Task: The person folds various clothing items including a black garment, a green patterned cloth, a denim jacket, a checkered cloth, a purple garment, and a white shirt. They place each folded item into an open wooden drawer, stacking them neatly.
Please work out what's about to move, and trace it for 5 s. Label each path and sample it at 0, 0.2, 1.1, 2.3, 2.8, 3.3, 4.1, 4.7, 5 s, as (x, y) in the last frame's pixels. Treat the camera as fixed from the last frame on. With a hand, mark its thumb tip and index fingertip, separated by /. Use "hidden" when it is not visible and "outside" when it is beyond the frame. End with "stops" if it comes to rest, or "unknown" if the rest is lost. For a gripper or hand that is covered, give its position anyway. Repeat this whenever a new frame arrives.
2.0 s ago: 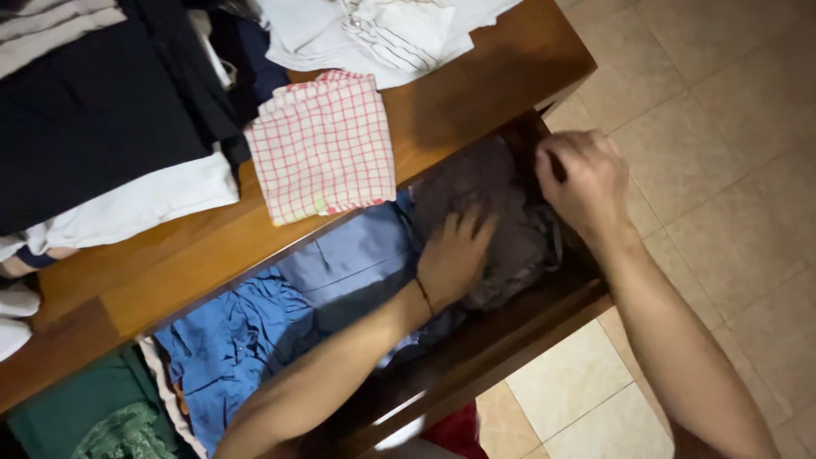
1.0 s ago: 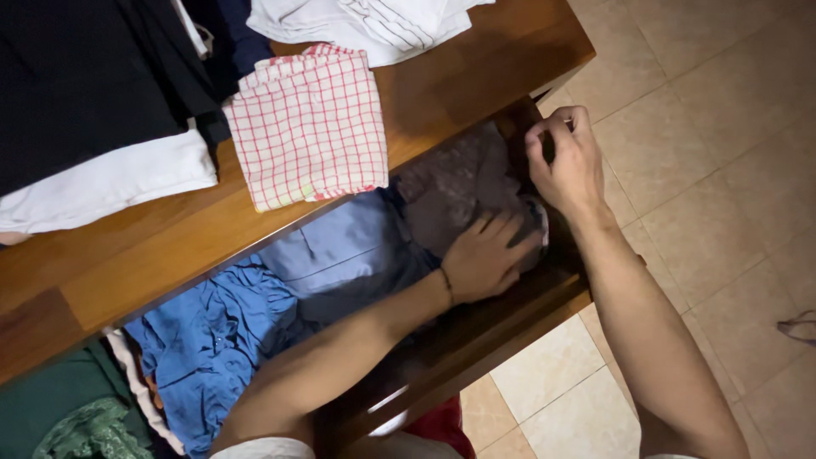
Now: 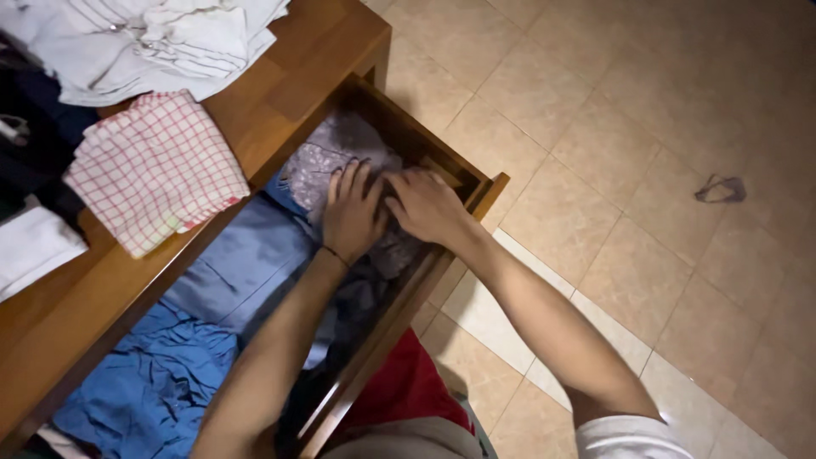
purple garment: (342, 185) (359, 177) (341, 178) (334, 207) (342, 212) (326, 224) (186, 320) stops
white striped garment: (185, 36) (185, 36) (185, 36) (185, 36) (185, 36) (185, 36) (185, 36) (185, 36) outside
left hand: (386, 211)/(381, 179) (408, 232)/(410, 203) (423, 225)/(430, 203) (283, 178)/(275, 169) (329, 213)/(335, 188) (326, 193)/(323, 183) (310, 266)/(308, 255) (162, 171)/(157, 162) (163, 170)/(157, 163)
right hand: (390, 202)/(389, 177) (398, 206)/(397, 191) (383, 199)/(391, 195) (363, 165)/(370, 154) (359, 158)/(361, 144) (327, 168)/(327, 176) (314, 186)/(315, 201) (200, 62)/(207, 51) outside

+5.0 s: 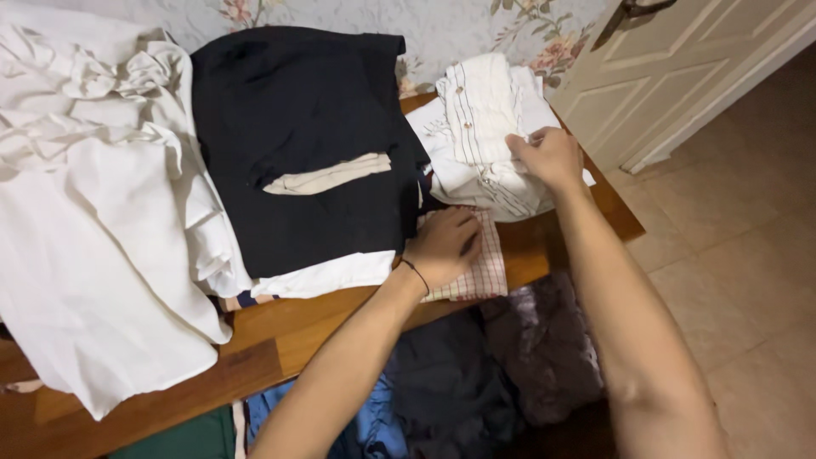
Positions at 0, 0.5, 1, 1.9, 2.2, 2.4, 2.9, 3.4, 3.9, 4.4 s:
white striped garment: (491, 128) (503, 115) (631, 173) (594, 375) (506, 368) (476, 365) (388, 431) (423, 442) (467, 444) (428, 397)
left hand: (478, 240)/(475, 234) (479, 240)/(477, 235) (481, 231)/(474, 229) (515, 393)/(518, 371) (422, 328)/(471, 321) (385, 341)/(437, 322) (329, 442)/(354, 405) outside/(369, 425) outside (349, 441)/(356, 409)
right hand: (510, 142)/(535, 141) (539, 98)/(528, 109) (728, 180)/(679, 122) (722, 412)/(657, 349) (606, 432)/(560, 371) (564, 424)/(528, 387) (455, 457)/(450, 419) (465, 442)/(460, 413) (505, 407)/(499, 378) (485, 390)/(476, 366)

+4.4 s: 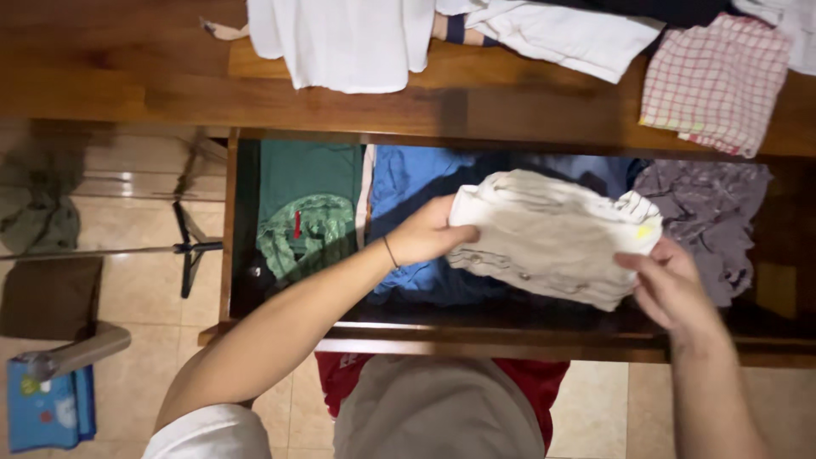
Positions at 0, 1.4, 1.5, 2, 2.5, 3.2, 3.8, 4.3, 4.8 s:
white striped garment: (555, 238) (419, 216) (381, 198) (293, 175) (295, 171) (303, 176) (310, 168) (289, 168) (305, 176)
left hand: (474, 236)/(488, 212) (365, 265)/(370, 235) (339, 246)/(331, 215) (294, 223)/(284, 211) (316, 196)/(282, 145) (339, 228)/(297, 155) (336, 221)/(296, 146) (318, 205)/(289, 142) (322, 190)/(294, 148)
right hand: (621, 257)/(619, 232) (479, 182)/(472, 165) (438, 150)/(433, 136) (292, 91)/(293, 80) (307, 95)/(313, 86) (290, 142)/(302, 126) (313, 132)/(308, 119) (321, 129)/(314, 108) (292, 143)/(281, 123)

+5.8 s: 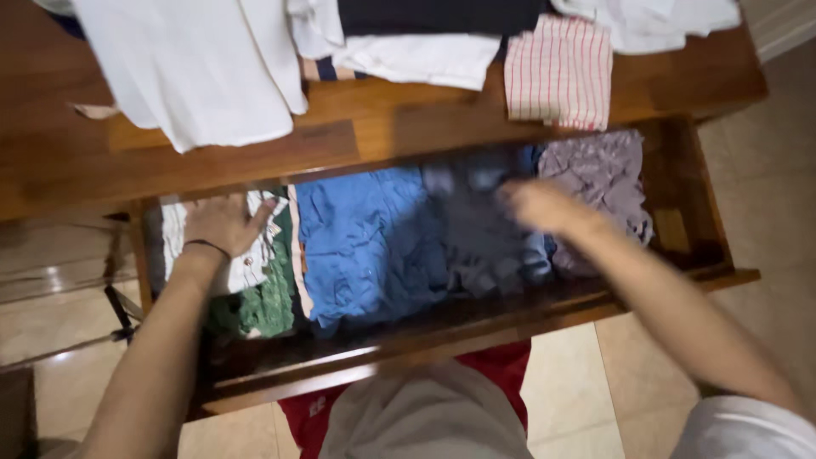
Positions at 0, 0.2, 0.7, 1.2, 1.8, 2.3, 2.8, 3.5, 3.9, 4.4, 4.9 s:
purple garment: (597, 191) (597, 191) (588, 217) (586, 201) (594, 185) stops
white striped garment: (223, 242) (230, 234) (248, 251) (255, 246) (222, 239) (330, 272) (518, 224) (638, 237) (615, 228) (612, 222) (621, 219)
left hand: (273, 201)/(242, 174) (276, 200)/(246, 177) (257, 306)/(248, 237) (259, 294)/(244, 234) (202, 288)/(192, 240) (297, 312)/(292, 243) (466, 276)/(451, 197) (615, 263)/(633, 234) (604, 270)/(636, 235) (568, 239)/(580, 221) (564, 248)/(566, 247)
right hand: (510, 208)/(505, 202) (559, 205)/(551, 167) (612, 243)/(610, 240) (597, 222)/(620, 208) (500, 245)/(512, 258) (395, 346)/(328, 211) (501, 284)/(493, 236) (713, 214)/(739, 190) (646, 251)/(644, 247) (637, 255)/(650, 244) (601, 255)/(587, 231)

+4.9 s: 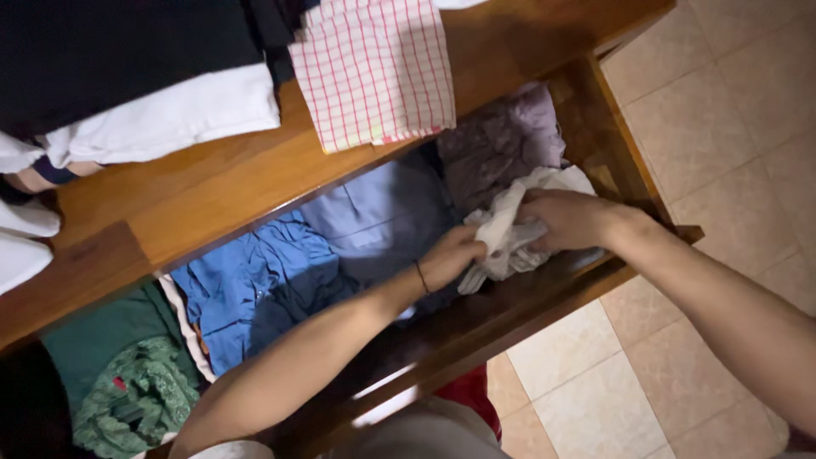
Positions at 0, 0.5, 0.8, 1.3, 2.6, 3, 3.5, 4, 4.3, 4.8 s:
white striped garment: (525, 227) (526, 236) (528, 247) stops
plain white buttoned shirt: hidden outside outside outside outside (541, 51) (408, 133) hidden outside outside
red checkered cloth: (375, 71) (375, 71) (375, 71) (375, 71) (375, 71) (382, 248) (556, 64) outside hidden hidden
left hand: (492, 249)/(498, 242) (463, 274)/(479, 260) (491, 255)/(497, 239) (432, 125)/(393, 76) outside outside (481, 97)/(473, 62) (337, 326)/(379, 219) (277, 358)/(303, 281) (244, 361)/(229, 321)
right hand: (532, 251)/(515, 222) (503, 242)/(499, 234) (505, 133)/(509, 136) outside (424, 215)/(431, 187) (367, 256)/(375, 227) (586, 46)/(554, 50) (473, 216)/(426, 147) (422, 278)/(405, 238) (372, 329)/(348, 293)

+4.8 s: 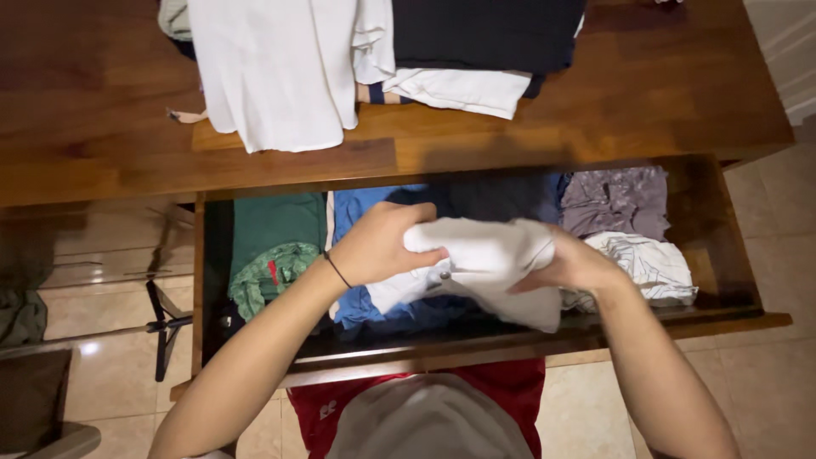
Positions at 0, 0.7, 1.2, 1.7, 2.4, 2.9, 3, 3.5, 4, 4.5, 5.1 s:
plain white buttoned shirt: (478, 261) (482, 250) (490, 271) (679, 227) (652, 188) (662, 173) (677, 164) (645, 214) (669, 191) (656, 190) (685, 197)
left hand: (444, 257)/(434, 228) (388, 239)/(393, 209) (428, 302)/(439, 274) (633, 257)/(630, 210) (588, 228)/(570, 187) (578, 228)/(569, 209) (583, 207)/(574, 172) (588, 224)/(585, 177) (631, 244)/(641, 194) (634, 263)/(653, 226) (602, 276)/(625, 251)
right hand: (512, 282)/(503, 248) (531, 253)/(522, 225) (522, 295)/(516, 261) (709, 230)/(708, 209) (669, 188)/(695, 154) (651, 168)/(678, 137) (625, 175)/(647, 138) (605, 189)/(611, 182) (636, 198)/(640, 165) (609, 175)/(609, 161) (601, 212)/(597, 202)

